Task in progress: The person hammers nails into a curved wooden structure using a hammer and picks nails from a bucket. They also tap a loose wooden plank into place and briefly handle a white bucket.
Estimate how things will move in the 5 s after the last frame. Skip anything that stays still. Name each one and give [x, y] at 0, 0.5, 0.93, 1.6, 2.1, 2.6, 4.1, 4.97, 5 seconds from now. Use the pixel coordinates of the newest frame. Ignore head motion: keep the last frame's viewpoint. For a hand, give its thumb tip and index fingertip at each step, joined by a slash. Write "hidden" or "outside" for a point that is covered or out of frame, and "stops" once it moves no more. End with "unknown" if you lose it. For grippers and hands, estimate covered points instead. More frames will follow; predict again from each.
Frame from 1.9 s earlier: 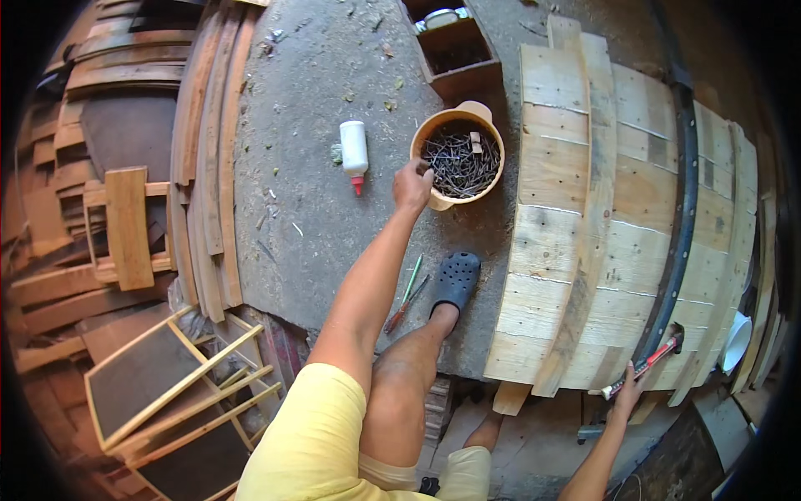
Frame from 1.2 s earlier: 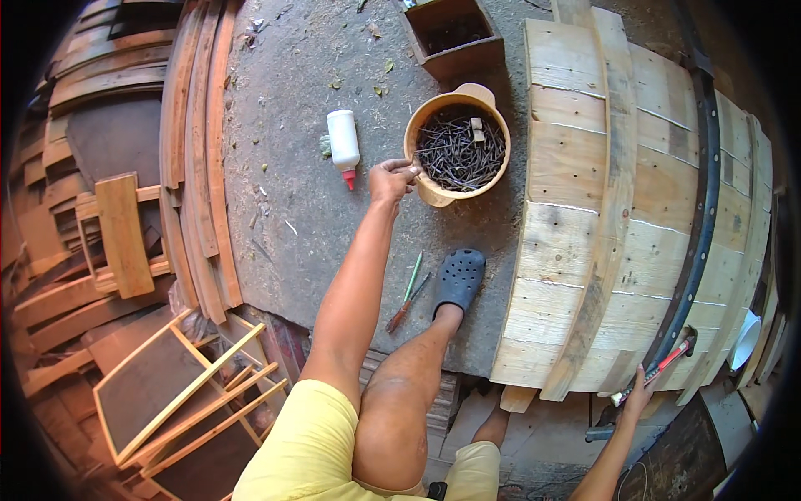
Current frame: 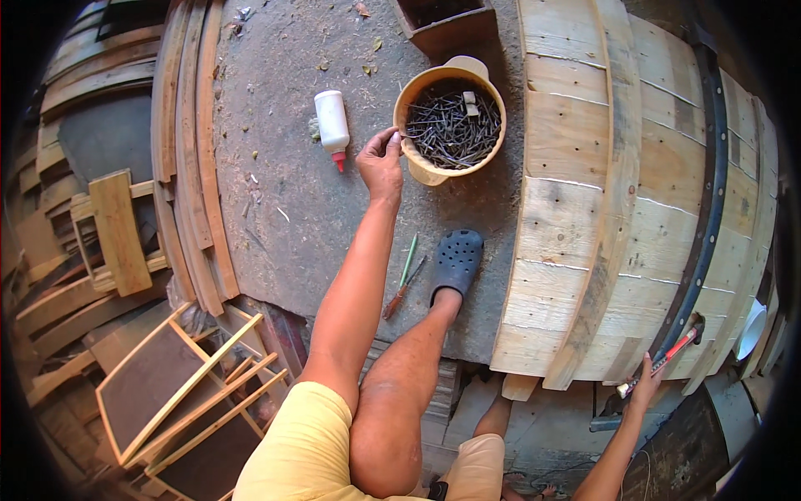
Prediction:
red-handled claw hammer: [667, 356] [671, 343] [671, 342] [677, 356] [678, 358] [674, 358] [595, 222] [625, 275] [626, 289]
long steel nail: hidden hidden hidden hidden hidden [498, 157] [555, 147] hidden hidden
left hand: [396, 133]/[398, 128] [431, 200]/[419, 178] [457, 167]/[453, 162] [467, 147]/[460, 147] [446, 146]/[441, 143] [480, 156]/[481, 151] [539, 146]/[536, 144] [521, 128]/[522, 125] [516, 123]/[517, 121]
right hand: [648, 355]/[659, 353] [648, 347]/[659, 343] [651, 346]/[663, 342] [660, 358]/[663, 357] [660, 359]/[661, 357] [659, 359]/[662, 361] [562, 259]/[581, 244] [593, 313]/[605, 297] [594, 325]/[606, 309]

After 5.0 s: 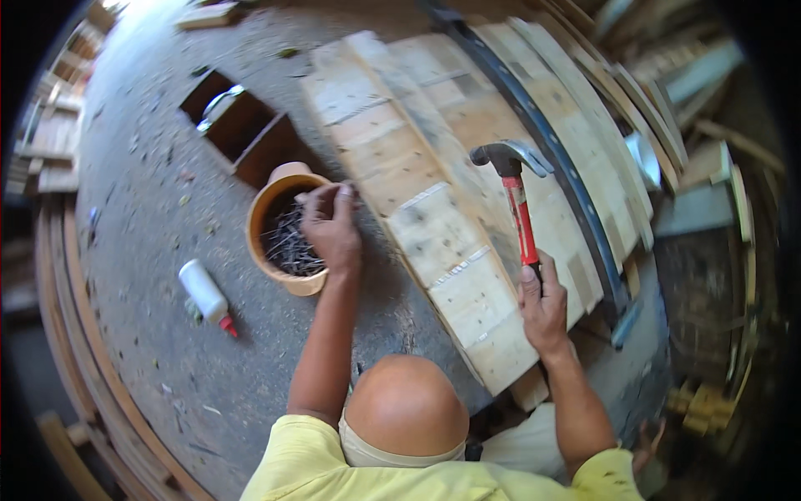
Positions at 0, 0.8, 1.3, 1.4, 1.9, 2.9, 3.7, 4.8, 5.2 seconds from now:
red-handled claw hammer: [522, 222] [600, 344] [583, 366] [588, 365] [592, 377] [568, 372] [603, 444] [626, 373] [629, 358]
left hand: [345, 187]/[344, 185] [548, 309]/[550, 307] [535, 312]/[543, 310] [535, 310]/[544, 310] [538, 312]/[546, 312] [544, 233]/[551, 217] [542, 232]/[546, 216] [536, 230]/[537, 214] [535, 234]/[537, 218]
right hand: [527, 267]/[525, 252] [591, 378]/[587, 366] [576, 399]/[573, 394] [579, 402]/[575, 397] [583, 408]/[582, 401] [572, 401]/[572, 401] [576, 427]/[569, 416] [584, 400]/[580, 394] [589, 388]/[581, 389]

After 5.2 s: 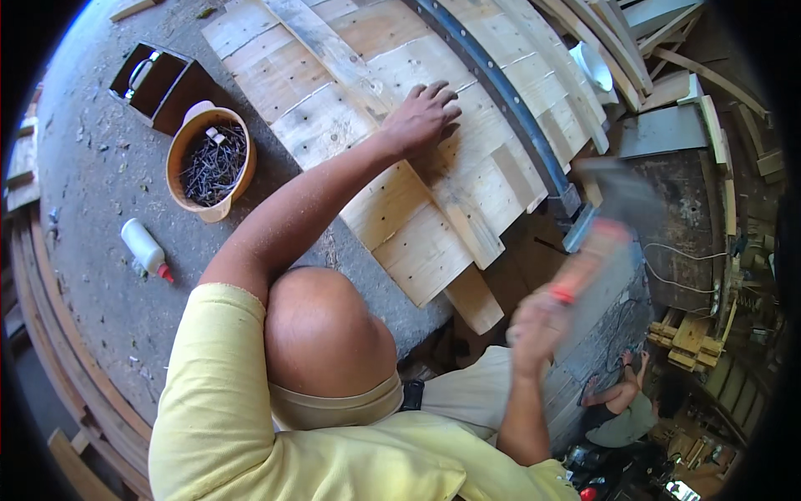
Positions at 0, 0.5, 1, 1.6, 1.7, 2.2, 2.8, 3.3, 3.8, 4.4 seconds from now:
red-handled claw hammer: [584, 263] [498, 266] [510, 268] [515, 288] stops
left hand: [455, 128]/[457, 113] [456, 129]/[458, 114] [453, 115]/[458, 97] [254, 152]/[242, 150] [253, 152]/[244, 151] [219, 162]/[217, 160] [209, 164]/[209, 167] [239, 156]/[237, 153] [208, 169]/[205, 170] [231, 163]/[230, 155]
right hand: [536, 298]/[529, 302] [489, 300]/[494, 307] [503, 299]/[510, 296] [499, 307]/[505, 297] [499, 308]/[505, 298] [500, 309]/[503, 302] stops

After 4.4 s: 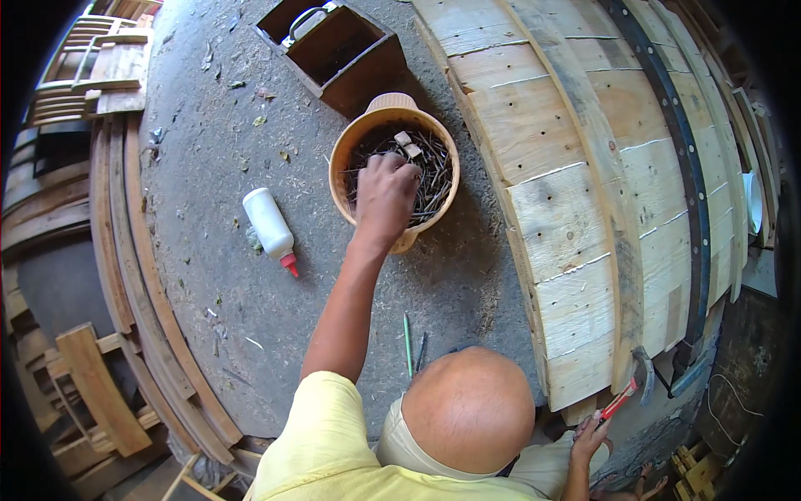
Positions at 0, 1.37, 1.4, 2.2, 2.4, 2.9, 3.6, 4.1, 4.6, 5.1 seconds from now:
red-handled claw hammer: [616, 403] [619, 400] [619, 399] [613, 392] [611, 390] [655, 366] [645, 190] [634, 190] [642, 203] [639, 227]
long steel nail: hidden [361, 157] [360, 158] [541, 107] [584, 101] [583, 112] [586, 124] [592, 127] [590, 129] outside
left hand: [414, 184]/[415, 174] [351, 160]/[357, 154] [350, 159]/[357, 153] [562, 104]/[560, 97] [564, 95]/[560, 86] [563, 100]/[550, 106] [567, 116]/[555, 120] [569, 115]/[556, 124] [564, 106]/[559, 114] outside
right hand: [599, 413]/[597, 409] [601, 410]/[604, 402] [600, 410]/[604, 402] [592, 408]/[593, 406] [591, 407]/[588, 410] [620, 401]/[624, 394] [638, 252]/[636, 246] [629, 235]/[633, 236] [634, 253]/[631, 256] [628, 279]/[621, 287]

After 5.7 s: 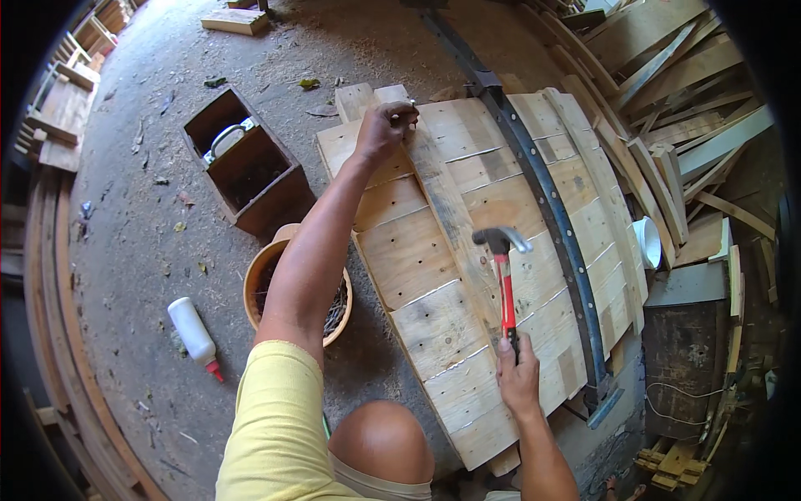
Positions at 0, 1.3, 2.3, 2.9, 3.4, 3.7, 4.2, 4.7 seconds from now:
red-handled claw hammer: [507, 296] [514, 119] [463, 151] [533, 84] [589, 74] [489, 161] [512, 126] [597, 82]
left hand: [412, 119]/[416, 114] [370, 110]/[354, 129] [364, 112]/[356, 129] [356, 121]/[353, 133] [359, 118]/[353, 135] [365, 116]/[358, 133] [362, 113]/[352, 134] [360, 116]/[351, 134]
right hand: [503, 341]/[504, 345] [510, 183]/[514, 185] [496, 177]/[507, 186] [547, 150]/[532, 164] [585, 152]/[558, 155] [502, 194]/[504, 190] [531, 164]/[522, 179] [586, 148]/[555, 163]

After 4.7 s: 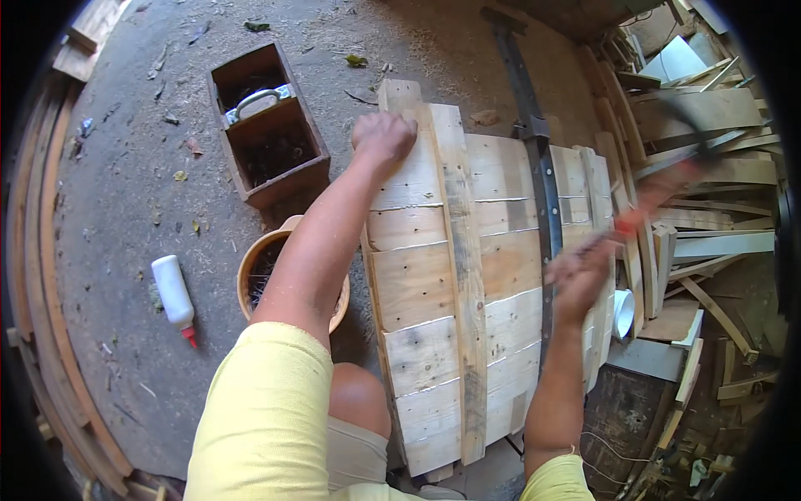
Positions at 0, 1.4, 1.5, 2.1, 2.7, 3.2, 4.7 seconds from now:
red-handled claw hammer: [651, 200] [504, 271] [510, 311] [503, 354] [503, 357] [502, 358] [483, 377]
long steel nail: hidden hidden hidden hidden hidden [265, 273] [413, 358]
left hand: [409, 121]/[392, 134] [390, 91]/[385, 89] [360, 117]/[360, 107] [320, 305]/[320, 297] [290, 292]/[285, 288] [263, 277]/[262, 272] [396, 358]/[392, 354]
right hand: [615, 254]/[581, 251] [506, 309]/[504, 324] [506, 347]/[501, 358] [493, 389]/[493, 394] [493, 390]/[494, 393] [490, 390]/[493, 393] [465, 415]/[458, 419]

